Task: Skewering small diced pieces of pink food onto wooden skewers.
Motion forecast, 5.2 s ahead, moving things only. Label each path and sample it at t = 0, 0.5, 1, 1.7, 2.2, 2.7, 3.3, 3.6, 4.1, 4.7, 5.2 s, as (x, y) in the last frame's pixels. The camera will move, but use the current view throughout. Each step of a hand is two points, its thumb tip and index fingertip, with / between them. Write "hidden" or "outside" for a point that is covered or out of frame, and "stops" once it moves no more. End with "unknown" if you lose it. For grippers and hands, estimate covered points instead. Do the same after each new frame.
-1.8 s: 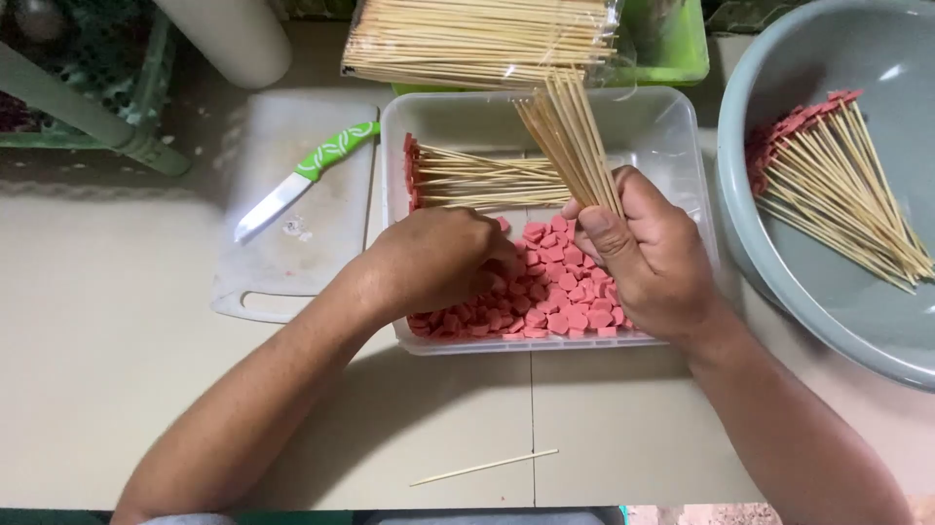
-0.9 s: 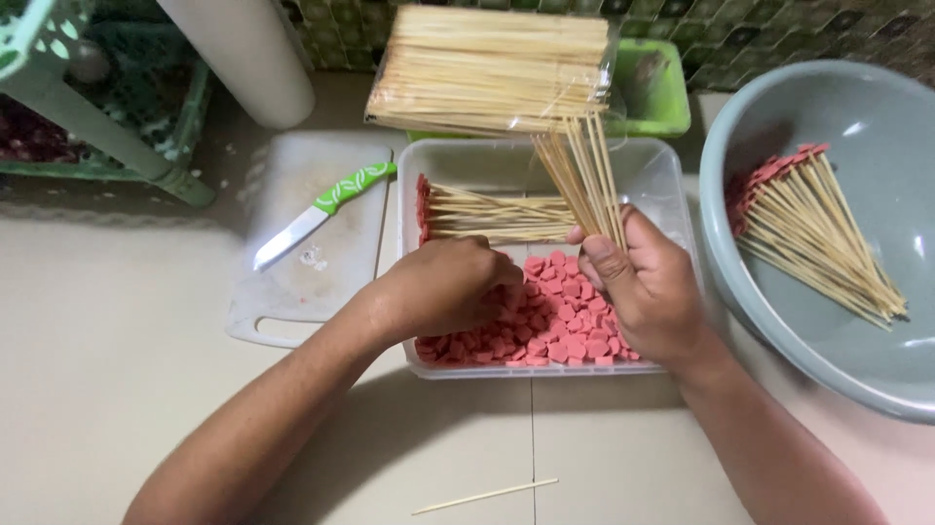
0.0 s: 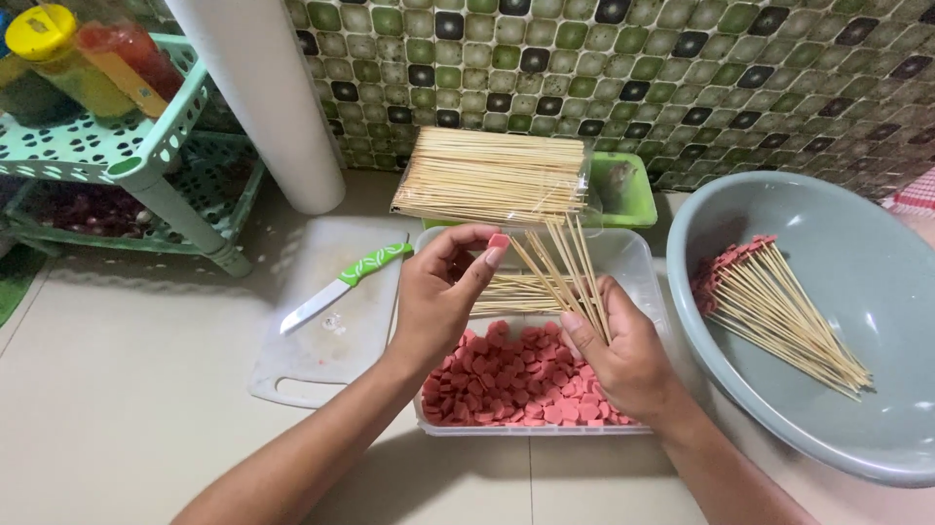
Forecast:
bundle of bare wooden skewers: (576, 286) (581, 284) (577, 286) (575, 286) (576, 282) (580, 280) (574, 284) (574, 284) (575, 283) (565, 263) (502, 245)
left hand: (499, 251)/(497, 230) (500, 250)/(498, 230) (500, 252)/(498, 230) (503, 250)/(500, 233) (500, 254)/(500, 239) (502, 256)/(505, 240) (487, 246)/(505, 241) (484, 250)/(507, 247) (475, 246)/(496, 232) (585, 409)/(559, 386) (570, 412)/(557, 402)
right hand: (570, 305)/(564, 303) (568, 314)/(556, 313) (564, 314)/(556, 312) (564, 317)/(557, 315) (567, 306)/(556, 312) (569, 304)/(560, 321) (565, 309)/(556, 327) (563, 310)/(556, 330) (565, 309)/(558, 329) (567, 286)/(583, 302) (534, 263)/(518, 252)

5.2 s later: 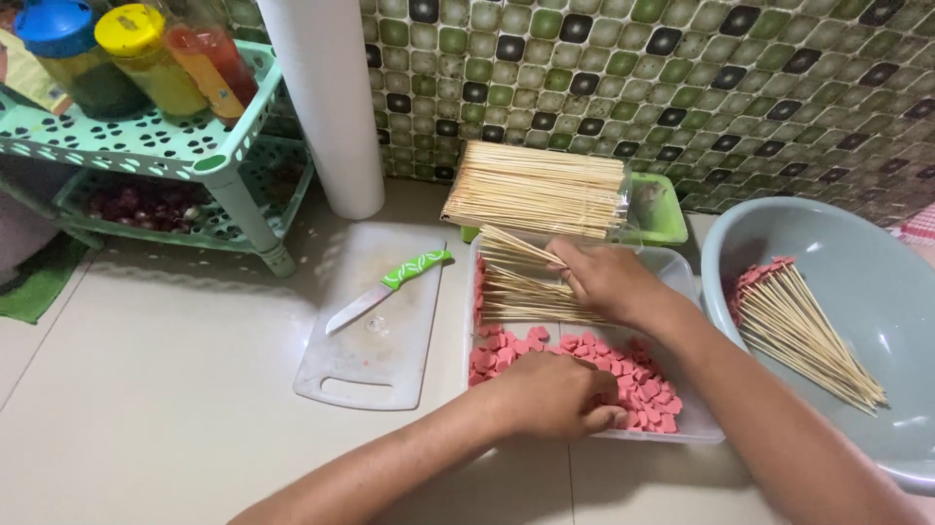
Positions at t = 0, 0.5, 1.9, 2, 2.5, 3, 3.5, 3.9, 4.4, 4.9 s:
bundle of bare wooden skewers: (544, 257) (539, 261) (624, 209) (645, 227) (635, 276) (639, 274) stops
left hand: (624, 417)/(604, 409) (620, 412)/(602, 411) (611, 404)/(610, 394) (610, 397)/(610, 392) (549, 360)/(573, 356) (546, 378)/(569, 379) (541, 383)/(559, 377) (534, 378)/(555, 377) (530, 364)/(548, 378) (604, 342)/(606, 342)
right hand: (574, 275)/(558, 264) (573, 274)/(556, 262) (621, 238)/(611, 246) (641, 260)/(620, 267) (635, 304)/(621, 312) (634, 305)/(617, 315) (635, 305)/(616, 312) (636, 309)/(621, 311) (637, 309)/(626, 309) (639, 307)/(626, 301)

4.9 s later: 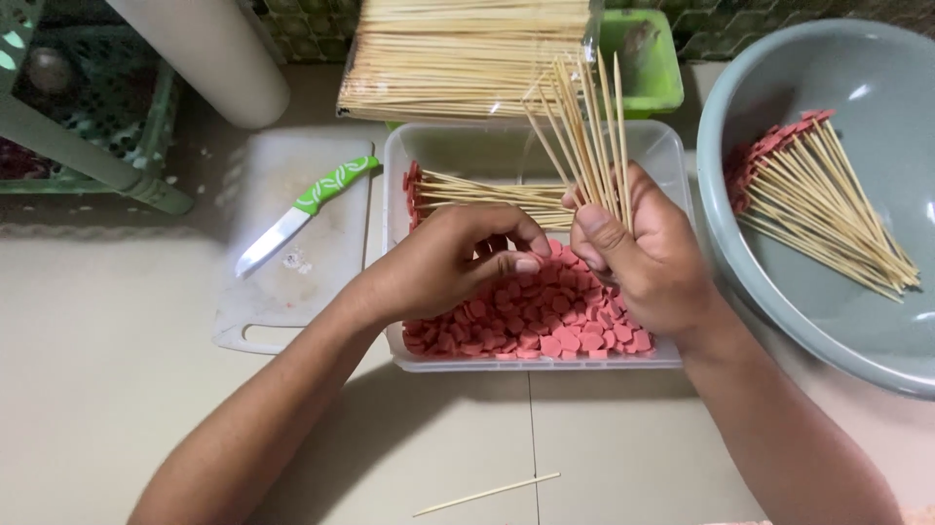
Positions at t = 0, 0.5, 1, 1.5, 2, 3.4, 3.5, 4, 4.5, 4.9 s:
bundle of bare wooden skewers: (593, 155) (571, 176) (551, 187) (553, 186) (551, 186) (560, 182) (561, 182) (559, 181) (552, 185) (553, 184)
small pink food piece: (535, 260) (472, 158) (452, 148) (455, 144) (452, 144) (466, 146) (468, 145) (477, 144) (462, 155) (464, 159)
single wooden skewer: (558, 169) (534, 187) (523, 199) (525, 198) (523, 200) (536, 197) stops
left hand: (539, 261)/(543, 261) (470, 151)/(475, 130) (446, 139)/(453, 122) (468, 159)/(459, 120) (469, 156)/(456, 123) (470, 162)/(468, 129) (468, 160)/(470, 132) (441, 142)/(456, 111) (445, 145)/(465, 129) (451, 152)/(471, 139)
right hand: (585, 209)/(572, 201) (564, 219)/(558, 217) (556, 226)/(548, 222) (556, 225)/(545, 220) (555, 220)/(547, 220) (556, 218)/(550, 216) (560, 217)/(554, 215) (554, 222)/(551, 216) stops

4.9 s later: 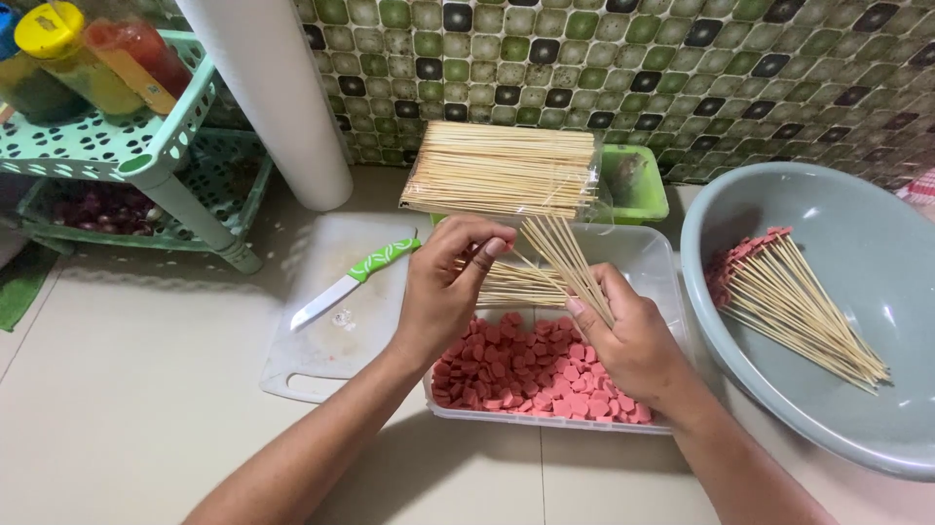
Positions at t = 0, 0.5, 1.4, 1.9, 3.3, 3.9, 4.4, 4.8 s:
bundle of bare wooden skewers: (570, 268) (602, 258) (526, 233) (512, 240) (544, 227) (571, 278) (573, 275) (576, 272)
small pink food piece: (508, 245) (531, 219) (455, 227) (449, 242) hidden hidden hidden hidden
single wooden skewer: (554, 281) (570, 266) (514, 240) (506, 246) hidden hidden hidden hidden
left hand: (500, 239)/(515, 232) (504, 258)/(513, 244) (583, 406)/(567, 404) (581, 407)/(569, 404) (584, 395)/(568, 398) (531, 357)/(548, 350) (523, 375)/(541, 370) (530, 385)/(546, 372)
right hand: (571, 302)/(567, 295) (589, 283)/(583, 285) (549, 255)/(532, 237) (553, 257)/(520, 240) (576, 255)/(548, 228) (583, 308)/(574, 317) stops

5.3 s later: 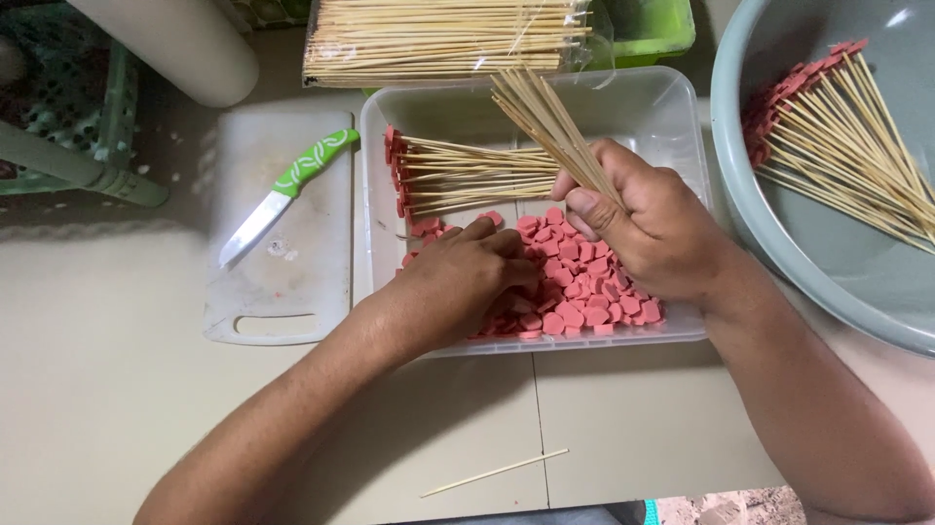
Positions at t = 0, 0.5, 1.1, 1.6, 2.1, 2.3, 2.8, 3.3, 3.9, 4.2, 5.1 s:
bundle of bare wooden skewers: (562, 143) (590, 125) (588, 136) (587, 145) (586, 141) (594, 131) (582, 136) (572, 143) (567, 147) (568, 147) (578, 142)
small pink food piece: hidden hidden (497, 158) (477, 135) (467, 124) (469, 126) (458, 120) (452, 120) (462, 122) (462, 120) (470, 107)
left hand: (519, 305)/(537, 287) (524, 299)/(540, 279) (501, 171)/(504, 145) (482, 142)/(485, 118) (465, 131)/(469, 110) (469, 133)/(470, 117) (457, 135)/(458, 114) (451, 134)/(452, 110) (460, 136)/(458, 111) (460, 133)/(458, 112) (457, 137)/(464, 103)
right hand: (570, 188)/(559, 206) (588, 174)/(569, 162) (581, 175)/(570, 174) (580, 183)/(575, 173) (578, 186)/(577, 175) (582, 178)/(581, 165) (581, 179)/(567, 173) (575, 188)/(557, 173) (572, 182)/(555, 171) (569, 182)/(554, 171) (582, 183)/(566, 171)

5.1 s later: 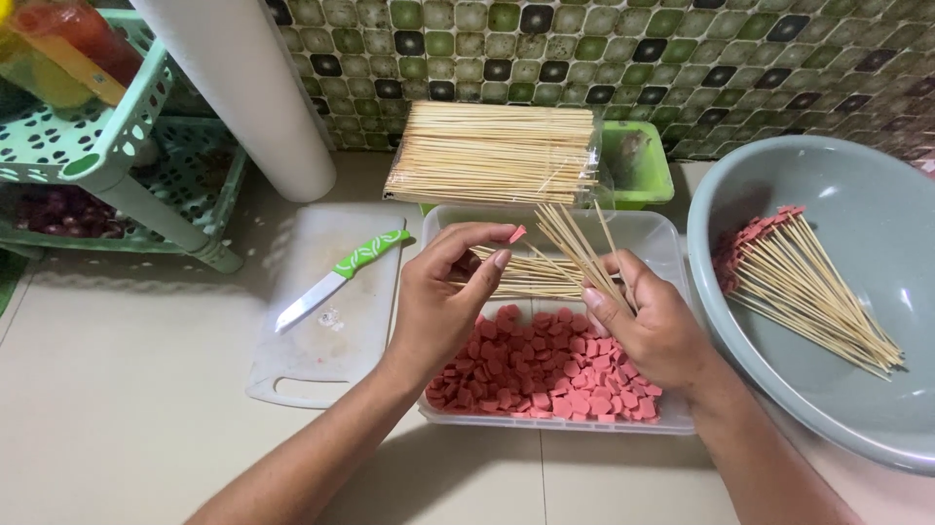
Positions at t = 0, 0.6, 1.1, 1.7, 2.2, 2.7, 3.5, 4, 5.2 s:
bundle of bare wooden skewers: (589, 262) (588, 262) (574, 269) (574, 270) (602, 251) (529, 236) (506, 229) (503, 227) (585, 247)
small pink food piece: (517, 233) (522, 237) (507, 253) (510, 254) (525, 230) (458, 232) hidden hidden hidden
single wooden skewer: (565, 273) (567, 275) (561, 282) (561, 283) (572, 268) (516, 249) hidden hidden hidden
left hand: (506, 252)/(513, 230) (504, 256)/(521, 232) (493, 246)/(512, 235) (499, 249)/(516, 238) (567, 371)/(572, 359) (572, 392)/(550, 400) (580, 395)/(556, 399) (590, 400)/(555, 401) (518, 366)/(536, 360)
right hand: (592, 293)/(579, 282) (588, 289)/(576, 277) (584, 298)/(572, 287) (581, 297)/(569, 286) (596, 276)/(581, 282) (563, 266)/(543, 250) (526, 231)/(506, 224) (521, 228)/(504, 219) (580, 287)/(553, 283)

